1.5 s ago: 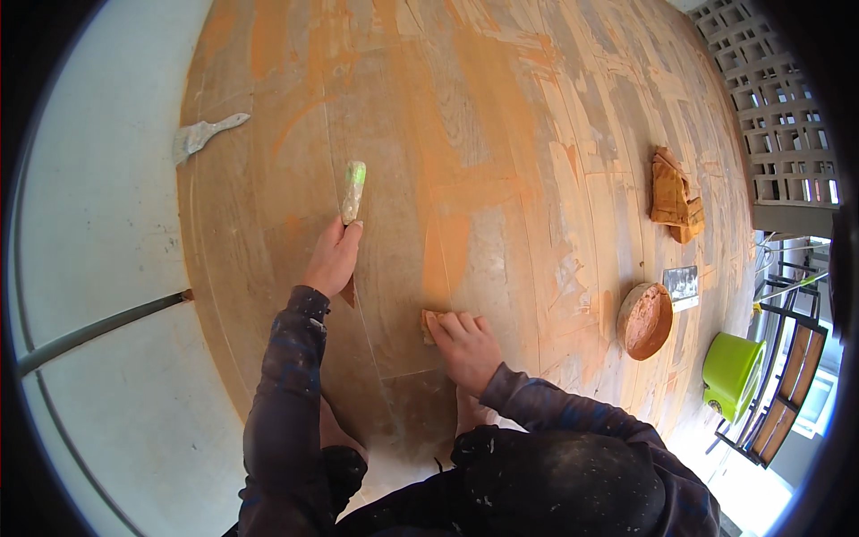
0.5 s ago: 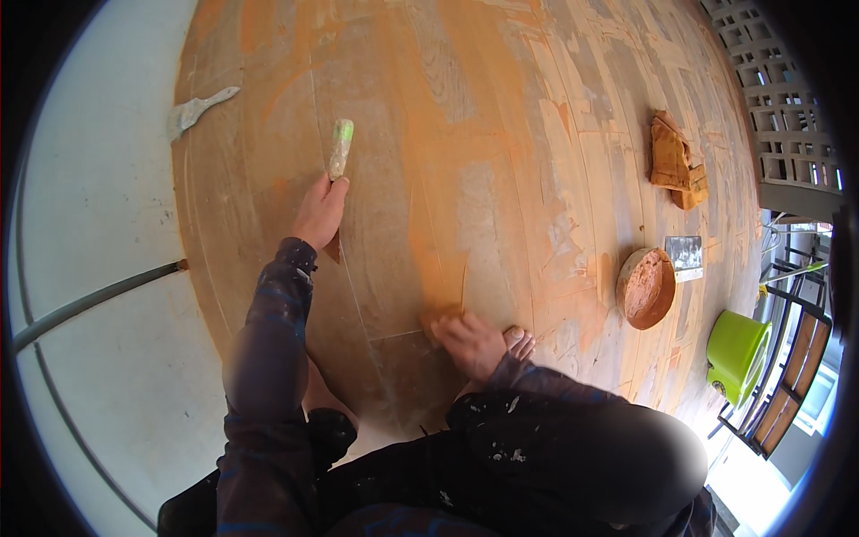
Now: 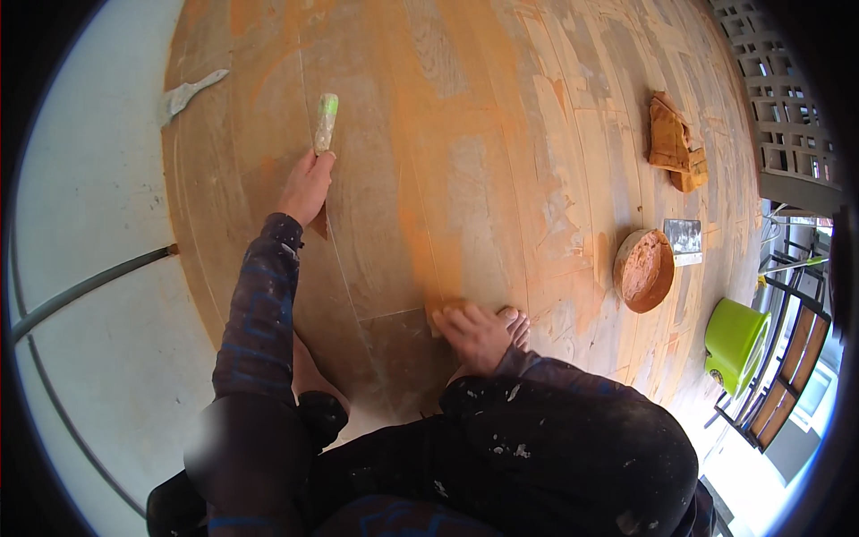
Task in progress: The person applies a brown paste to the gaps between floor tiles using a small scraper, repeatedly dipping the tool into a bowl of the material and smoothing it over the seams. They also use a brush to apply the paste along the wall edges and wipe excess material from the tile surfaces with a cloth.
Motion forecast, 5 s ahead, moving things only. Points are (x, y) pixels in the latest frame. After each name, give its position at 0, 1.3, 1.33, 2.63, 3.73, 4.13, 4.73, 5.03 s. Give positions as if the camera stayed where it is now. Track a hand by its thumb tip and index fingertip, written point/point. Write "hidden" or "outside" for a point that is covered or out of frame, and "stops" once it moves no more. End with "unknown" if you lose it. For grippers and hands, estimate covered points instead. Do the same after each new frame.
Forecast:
green-handled putty knife: (322, 141) (267, 175) (267, 176) (263, 183) (273, 174) (270, 177) (273, 170) (268, 178)
small paste-covered scraper: (438, 317) (348, 11) (340, 15) (374, 95) (337, 105) (330, 150) (343, 139) (317, 148)
left hand: (325, 152)/(327, 165) (301, 203)/(251, 168) (302, 204)/(251, 169) (299, 204)/(251, 172) (298, 201)/(255, 169) (298, 200)/(257, 169) (295, 200)/(256, 167) (291, 200)/(257, 165)
right hand: (458, 329)/(440, 303) (361, 5)/(361, 2) (351, 13)/(351, 9) (385, 77)/(373, 73) (343, 91)/(324, 87) (351, 131)/(325, 122) (352, 132)/(339, 123) (337, 152)/(326, 140)

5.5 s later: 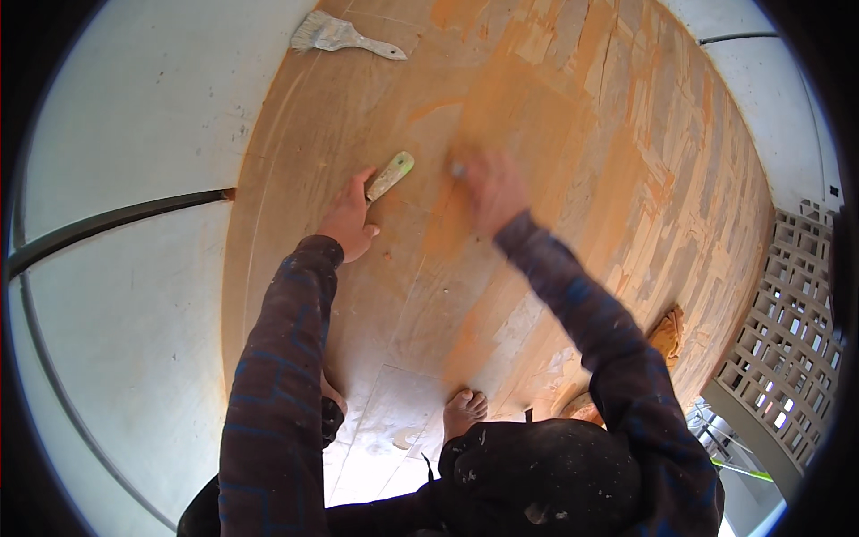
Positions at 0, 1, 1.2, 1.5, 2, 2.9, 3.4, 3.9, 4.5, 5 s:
green-handled putty knife: (377, 188) (378, 186) (381, 189) (383, 183) (376, 188) (378, 189) (375, 185) (379, 185) (378, 185) (363, 89)
small paste-covered scraper: (459, 165) (453, 181) (412, 317) (521, 113) (468, 172) (456, 258) (472, 211) (421, 308) (408, 323) (400, 334)
left hand: (376, 227)/(371, 171) (372, 226)/(366, 171) (377, 225)/(371, 170) (379, 223)/(375, 167) (373, 229)/(367, 172) (374, 224)/(369, 169) (369, 225)/(365, 171) (372, 223)/(368, 168) (371, 220)/(368, 167) (365, 105)/(359, 94)
right hand: (474, 187)/(469, 169) (462, 214)/(454, 181) (432, 319)/(416, 299) (520, 143)/(521, 110) (476, 215)/(469, 178) (468, 273)/(455, 249) (471, 231)/(468, 214) (438, 310)/(432, 293) (429, 326)/(412, 306) (417, 340)/(405, 319)

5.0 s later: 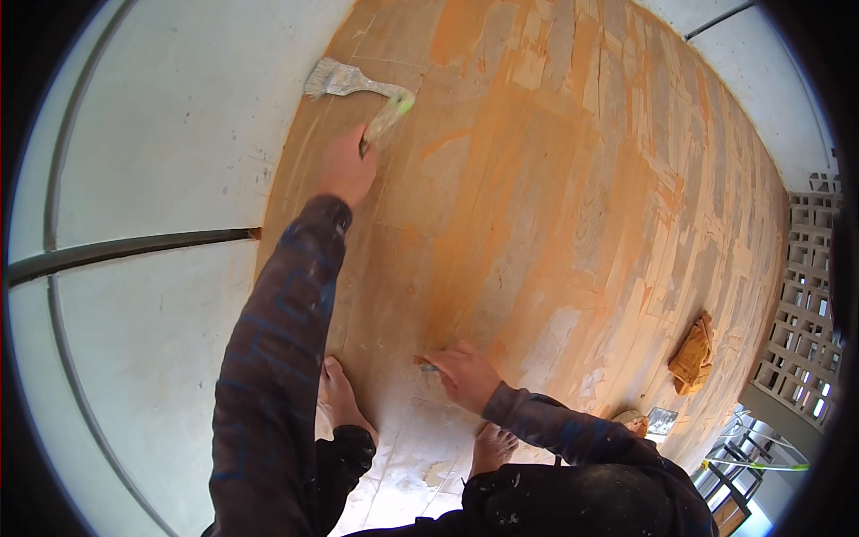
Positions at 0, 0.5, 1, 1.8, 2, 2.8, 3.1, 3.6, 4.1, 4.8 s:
green-handled putty knife: (376, 130) (392, 117) (378, 147) (314, 239) (314, 235) (312, 246) (319, 239) (318, 240) (317, 211) (358, 141)
small paste-covered scraper: (427, 365) (513, 151) (430, 69) (398, 224) (477, 45) (386, 250) (422, 82) (410, 197) (399, 205) (435, 90)
wide white paintbrush: (350, 81) (348, 82) (341, 99) stops
left hand: (379, 145)/(373, 135) (389, 128)/(394, 97) (361, 170)/(362, 140) (331, 252)/(292, 224) (330, 258)/(291, 218) (332, 292)/(295, 221) (335, 290)/(298, 215) (336, 289)/(300, 215) (335, 227)/(316, 208) (358, 158)/(350, 156)
right hand: (445, 370)/(432, 350) (519, 160)/(516, 149) (440, 82)/(429, 71) (416, 205)/(408, 195) (471, 66)/(467, 55) (411, 261)/(389, 240) (441, 109)/(423, 95) (416, 208)/(412, 200) (418, 219)/(410, 202) (443, 102)/(444, 98)

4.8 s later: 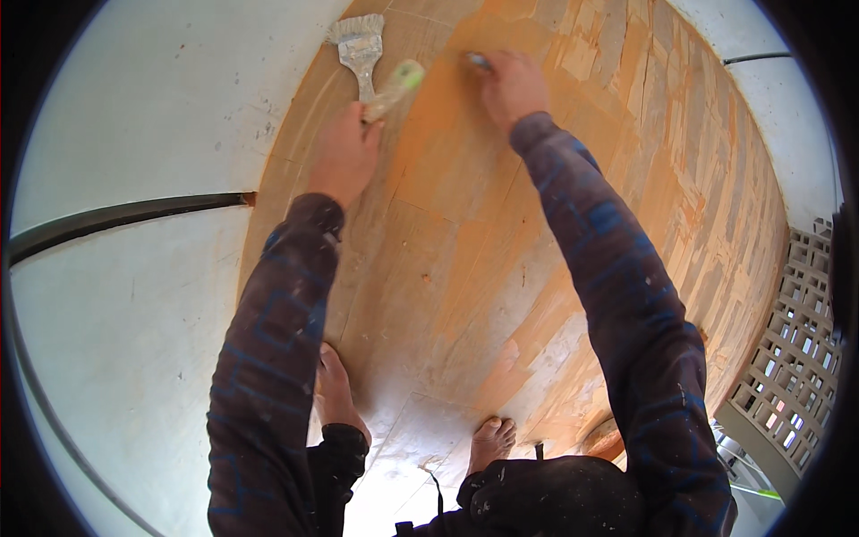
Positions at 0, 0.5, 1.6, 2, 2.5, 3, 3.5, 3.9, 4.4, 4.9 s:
green-handled putty knife: (378, 105) (275, 340) (246, 452) (244, 465) (236, 403) (242, 376) (255, 361) (267, 349) (267, 351) (267, 344)
small paste-covered scraper: (475, 62) (421, 138) (470, 263) (423, 315) (411, 409) (395, 391) (397, 395) (397, 400) (435, 404) (462, 395)
left hand: (377, 124)/(366, 121) (277, 361)/(268, 349) (272, 439)/(261, 432) (264, 453)/(252, 447) (264, 409)/(253, 396) (274, 382)/(263, 368) (288, 375)/(278, 360) (305, 369)/(295, 349) (300, 364)/(290, 347) (292, 355)/(285, 340)
right hand: (482, 76)/(483, 72) (430, 169)/(416, 146) (507, 254)/(471, 247) (449, 322)/(423, 297) (442, 407)/(418, 390) (417, 401)/(407, 376) (418, 406)/(407, 385) (414, 410)/(403, 393) (435, 423)/(433, 401) (459, 417)/(465, 396)

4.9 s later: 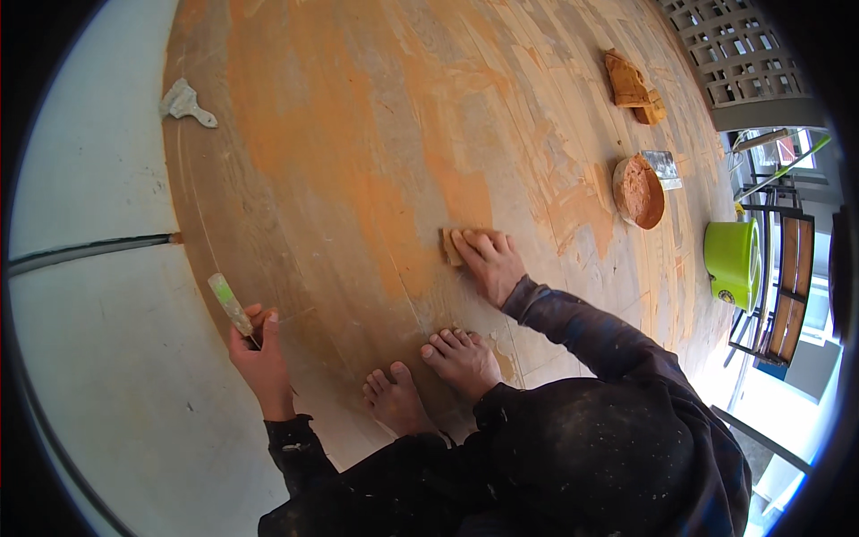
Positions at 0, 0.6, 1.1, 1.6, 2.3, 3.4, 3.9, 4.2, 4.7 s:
green-handled putty knife: (242, 322) (245, 321) (253, 319) (247, 321) (245, 334) (248, 340) (257, 367) (248, 378) (256, 387)
small paste-covered scraper: (452, 247) (482, 238) (421, 273) (404, 303) (412, 129) (404, 121) (350, 90) (385, 278) (291, 242)
left hand: (267, 316)/(255, 310) (272, 313)/(263, 308) (282, 310)/(272, 306) (277, 314)/(266, 307) (270, 326)/(261, 321) (271, 330)/(262, 327) (272, 360)/(271, 358) (262, 371)/(261, 368) (268, 380)/(268, 376)
right hand: (474, 273)/(453, 242) (497, 269)/(482, 237) (444, 287)/(426, 257) (430, 300)/(400, 280) (434, 132)/(413, 121) (435, 134)/(418, 121) (367, 95)/(355, 84) (407, 273)/(375, 263) (316, 248)/(291, 238)

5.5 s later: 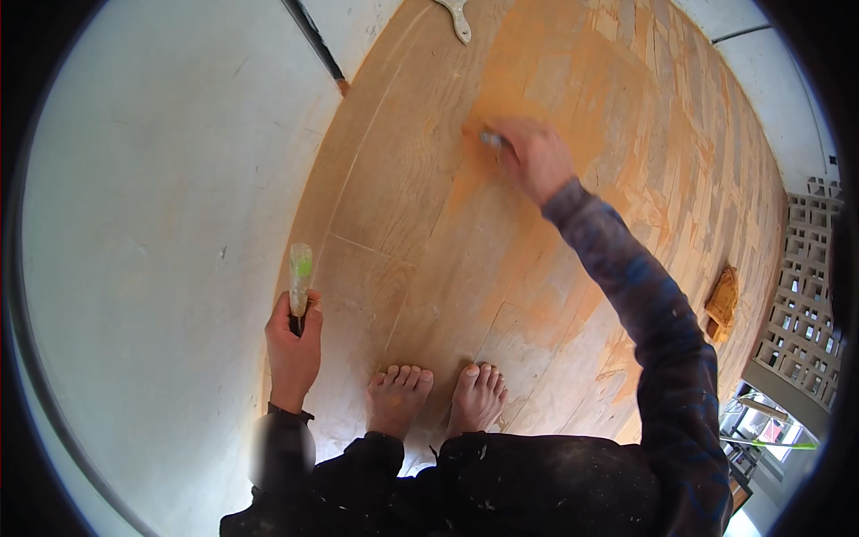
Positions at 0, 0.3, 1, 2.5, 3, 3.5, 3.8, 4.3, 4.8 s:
green-handled putty knife: (298, 301) (300, 297) (297, 305) (303, 306) (296, 286) (434, 233) (535, 177) (620, 89) (410, 44)
small paste-covered scraper: (487, 137) (431, 217) (474, 152) (484, 93) (457, 188) (559, 339) (694, 397) (670, 203) (658, 33)
left hand: (315, 307)/(316, 300) (319, 303)/(319, 297) (314, 311)/(316, 308) (316, 320)/(319, 309) (316, 302)/(315, 297) (439, 252)/(440, 243) (556, 199)/(549, 192) (624, 100)/(613, 92) (438, 42)/(397, 40)
right hand: (511, 149)/(494, 132) (450, 242)/(439, 219) (491, 167)/(477, 141) (495, 110)/(488, 93) (467, 202)/(460, 181) (554, 350)/(558, 333) (690, 401)/(695, 391) (671, 207)/(670, 205) (664, 40)/(660, 34)

